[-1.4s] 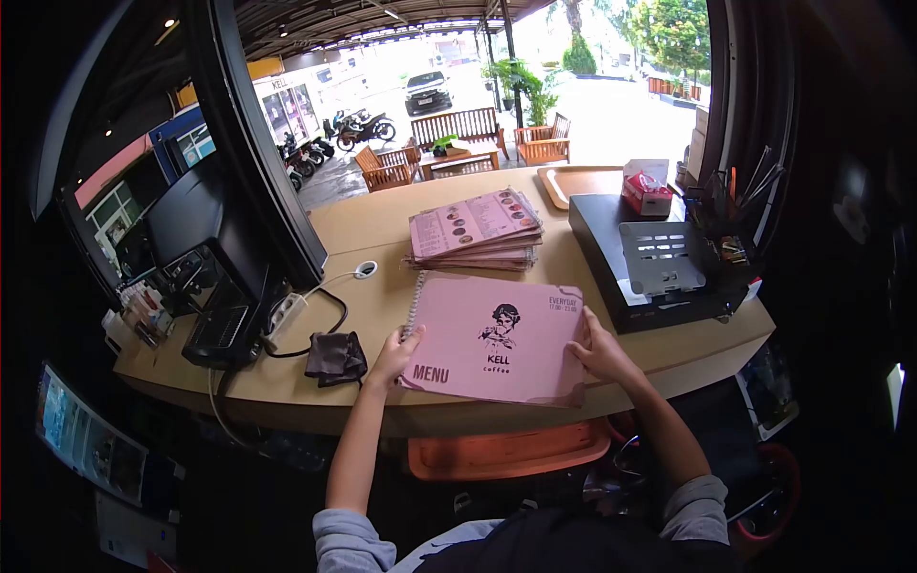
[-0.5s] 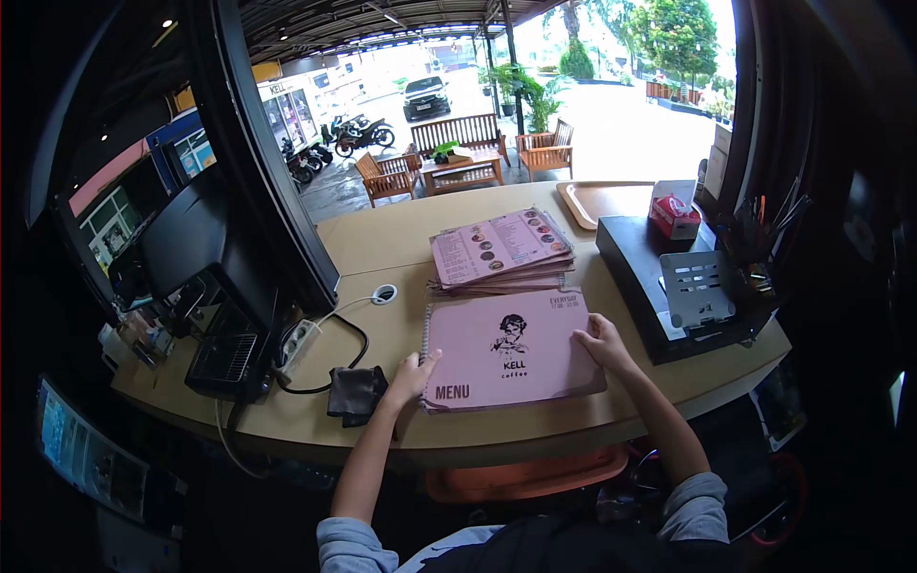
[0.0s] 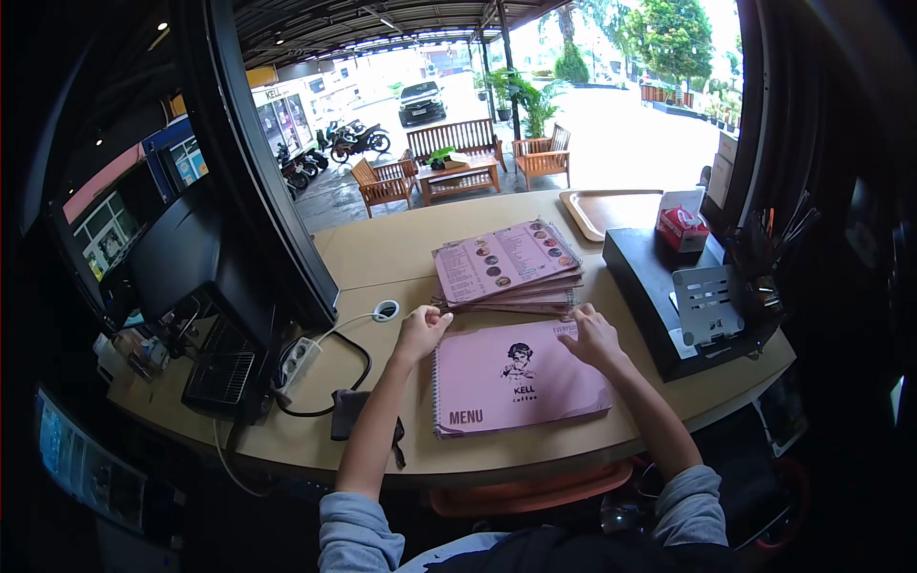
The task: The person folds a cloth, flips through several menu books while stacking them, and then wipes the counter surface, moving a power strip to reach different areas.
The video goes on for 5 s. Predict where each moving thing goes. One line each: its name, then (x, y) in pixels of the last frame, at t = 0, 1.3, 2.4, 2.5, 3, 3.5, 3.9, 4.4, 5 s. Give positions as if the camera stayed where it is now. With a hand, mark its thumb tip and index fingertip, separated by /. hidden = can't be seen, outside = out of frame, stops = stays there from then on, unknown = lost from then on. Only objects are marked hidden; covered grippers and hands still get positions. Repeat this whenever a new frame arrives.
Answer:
pink spiral menu book: (506, 259) (477, 224) (500, 374) (525, 380) (531, 373) (521, 372) stops
left hand: (454, 316)/(437, 315) (375, 270)/(392, 262) (386, 321)/(381, 295) (460, 325)/(453, 283) (526, 381)/(507, 347) (451, 386)/(428, 369) (486, 370)/(466, 339) (489, 371)/(468, 340) (439, 295)/(435, 280)
right hand: (563, 336)/(576, 317) (515, 254)/(517, 237) (541, 397)/(534, 376) (574, 362)/(566, 350) (605, 361)/(601, 346) (575, 386)/(572, 362) (571, 288)/(579, 277) (570, 262)/(576, 265) (608, 276)/(612, 266)

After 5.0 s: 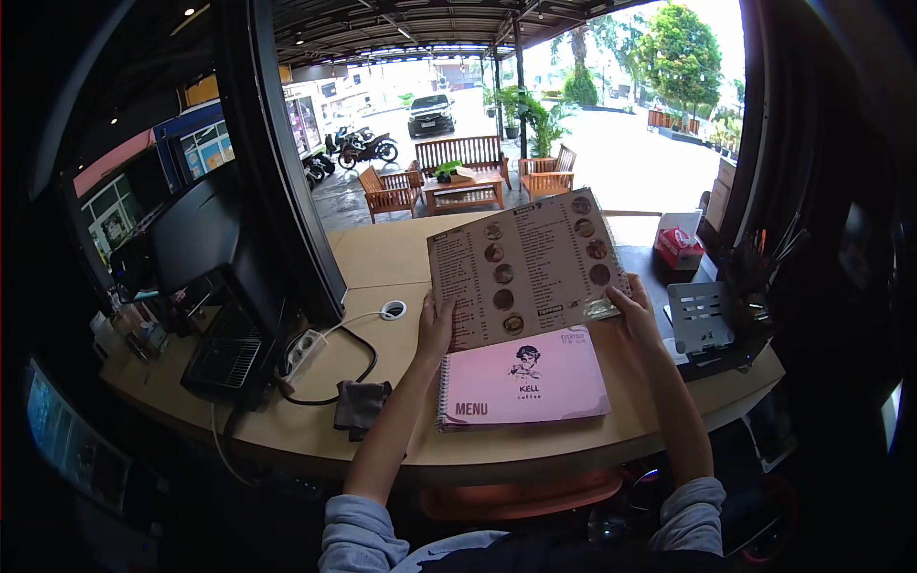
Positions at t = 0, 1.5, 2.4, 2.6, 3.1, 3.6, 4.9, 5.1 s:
pink spiral menu book: (524, 268) (487, 265) (497, 367) (519, 372) (542, 368) (519, 373) (514, 360) (515, 362)
left hand: (452, 293)/(448, 280) (386, 297)/(398, 291) (389, 323)/(393, 312) (441, 322)/(438, 288) (558, 411)/(561, 379) (450, 363)/(420, 365) (447, 369)/(433, 344) (446, 349)/(442, 344)
right hand: (609, 283)/(612, 274) (597, 291)/(592, 257) (501, 415)/(490, 392) (575, 349)/(566, 340) (608, 365)/(602, 353) (583, 386)/(598, 372) (576, 352)/(589, 329) (578, 344)/(586, 333)

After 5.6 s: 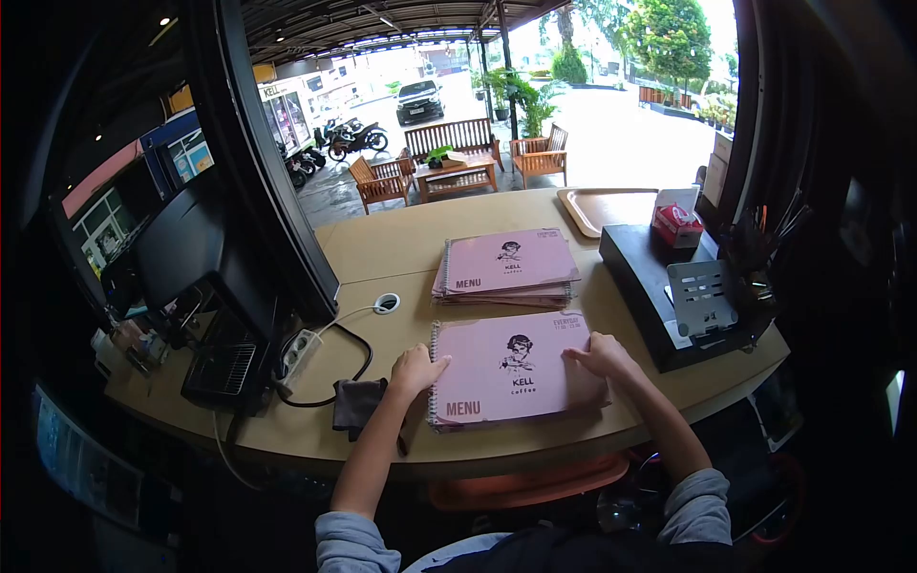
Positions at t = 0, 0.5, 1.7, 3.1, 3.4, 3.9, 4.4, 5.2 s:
pink spiral menu book: (510, 259) (510, 259) (506, 251) (518, 367) stops
left hand: (452, 357)/(423, 354) (490, 343)/(474, 314) (483, 334)/(470, 305) (447, 404)/(436, 385) (441, 343)/(430, 329) (437, 286)/(433, 299) (443, 286)/(430, 297) (403, 222)/(409, 218)
right hand: (565, 350)/(587, 350) (556, 270)/(584, 264) (561, 250)/(564, 251) (596, 391)/(603, 364) (577, 347)/(585, 323) (543, 305)/(558, 280) (542, 309)/(550, 284) (588, 240)/(589, 230)

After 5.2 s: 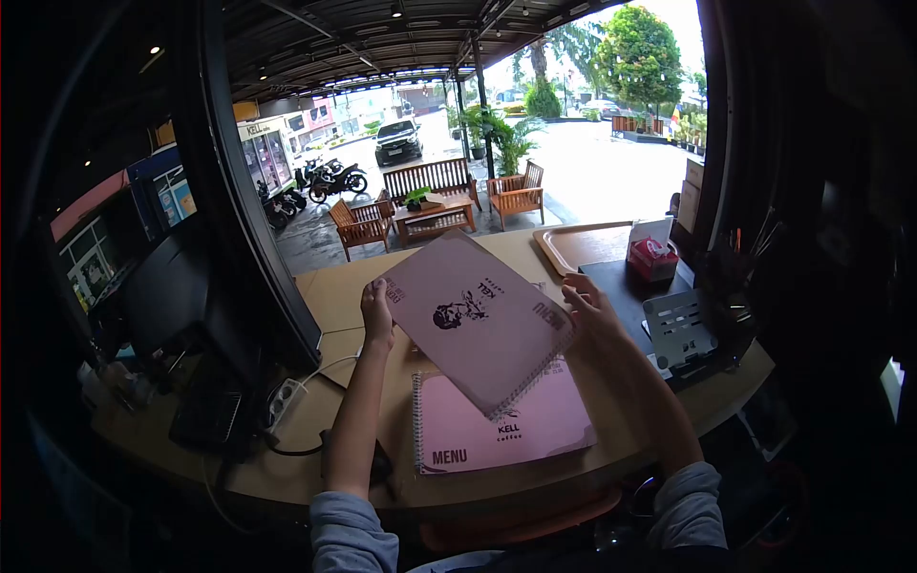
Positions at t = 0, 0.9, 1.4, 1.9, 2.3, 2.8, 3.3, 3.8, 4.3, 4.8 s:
pink spiral menu book: (480, 318) (501, 336) (497, 421) (500, 420) (500, 420) (500, 420) (500, 420) hidden hidden hidden
pink spiral menu book: hidden hidden (484, 316) (484, 316) (490, 295) (501, 293) (497, 313) (495, 410) (493, 421) (503, 409)
left hand: (381, 275)/(387, 270) (397, 348)/(413, 342) (427, 405)/(407, 399) (485, 431)/(467, 392) (487, 429)/(468, 390) (471, 360)/(421, 315) (418, 329)/(405, 325) (422, 402)/(402, 396) (409, 419)/(400, 410) (424, 422)/(405, 408)
right hand: (562, 285)/(563, 274) (609, 315)/(583, 301) (570, 391)/(570, 373) (542, 325)/(562, 328) (546, 280)/(549, 284) (531, 235)/(529, 225) (587, 294)/(613, 259) (566, 402)/(571, 367) (549, 432)/(558, 388) (536, 460)/(518, 423)

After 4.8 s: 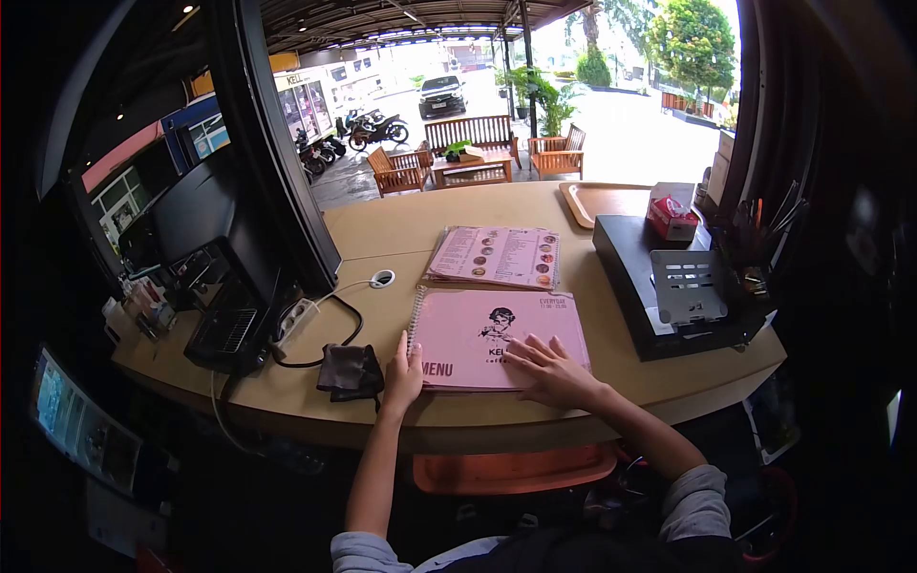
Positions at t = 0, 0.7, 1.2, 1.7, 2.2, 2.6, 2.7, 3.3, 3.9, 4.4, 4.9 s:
pink spiral menu book: (494, 256) (494, 256) (494, 256) (494, 218) (500, 225) (498, 226) (495, 215) (461, 270) (450, 318) (518, 312) (508, 335)
left hand: (417, 339)/(403, 326) (418, 321)/(428, 319) (465, 321)/(456, 291) (461, 318)/(454, 289) (426, 248)/(429, 238) (422, 250)/(419, 245) (421, 246)/(416, 242) (311, 286)/(321, 282) (340, 289)/(335, 265) (522, 365)/(532, 329) (427, 324)/(423, 317)
right hand: (521, 394)/(507, 351) (546, 327)/(572, 302) (531, 274)/(557, 287) (547, 229)/(546, 229) (584, 263)/(583, 248) (585, 271)/(592, 242) (577, 277)/(588, 238) (529, 303)/(500, 276) (447, 372)/(431, 356) (599, 286)/(585, 282) (567, 339)/(576, 316)

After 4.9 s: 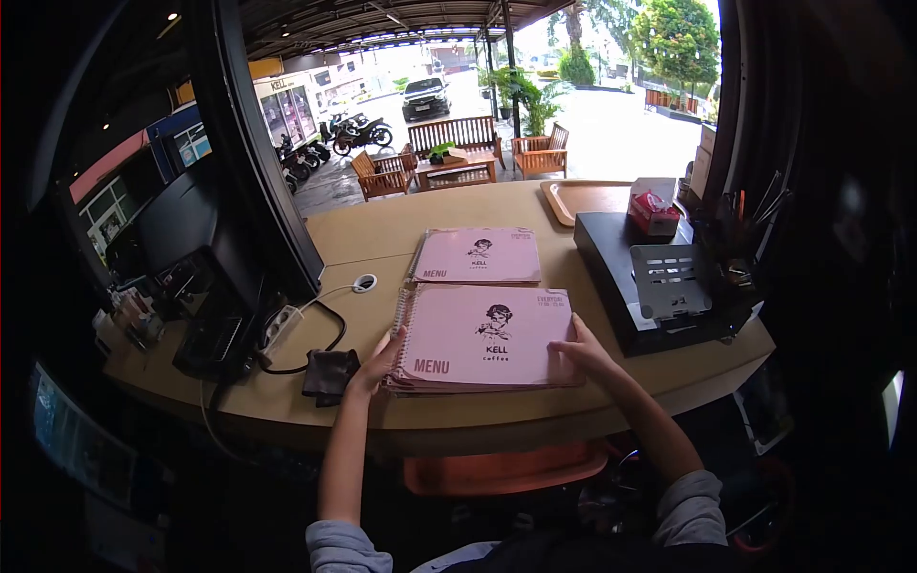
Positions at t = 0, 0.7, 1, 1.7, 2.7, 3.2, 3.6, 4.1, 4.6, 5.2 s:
pink spiral menu book: (479, 255) (479, 255) (479, 255) (477, 247) (488, 214) (482, 323) (478, 336) stops
pink spiral menu book: hidden hidden hidden hidden hidden (474, 252) (474, 252) (474, 252) (474, 251) (462, 214)
left hand: (406, 327)/(404, 319) (410, 308)/(386, 291) (433, 267)/(414, 266) (457, 268)/(421, 245) (413, 218)/(420, 221) (405, 318)/(399, 324) (419, 340)/(395, 308) (396, 269)/(389, 262) (426, 262)/(420, 267) (406, 234)/(406, 235)
right hand: (548, 337)/(557, 314) (496, 319)/(516, 285) (479, 304)/(494, 281) (483, 297)/(499, 278) (563, 215)/(560, 210) (548, 308)/(550, 295) (530, 325)/(546, 289) (507, 267)/(520, 258) (521, 260)/(532, 268) (518, 201)/(515, 209)

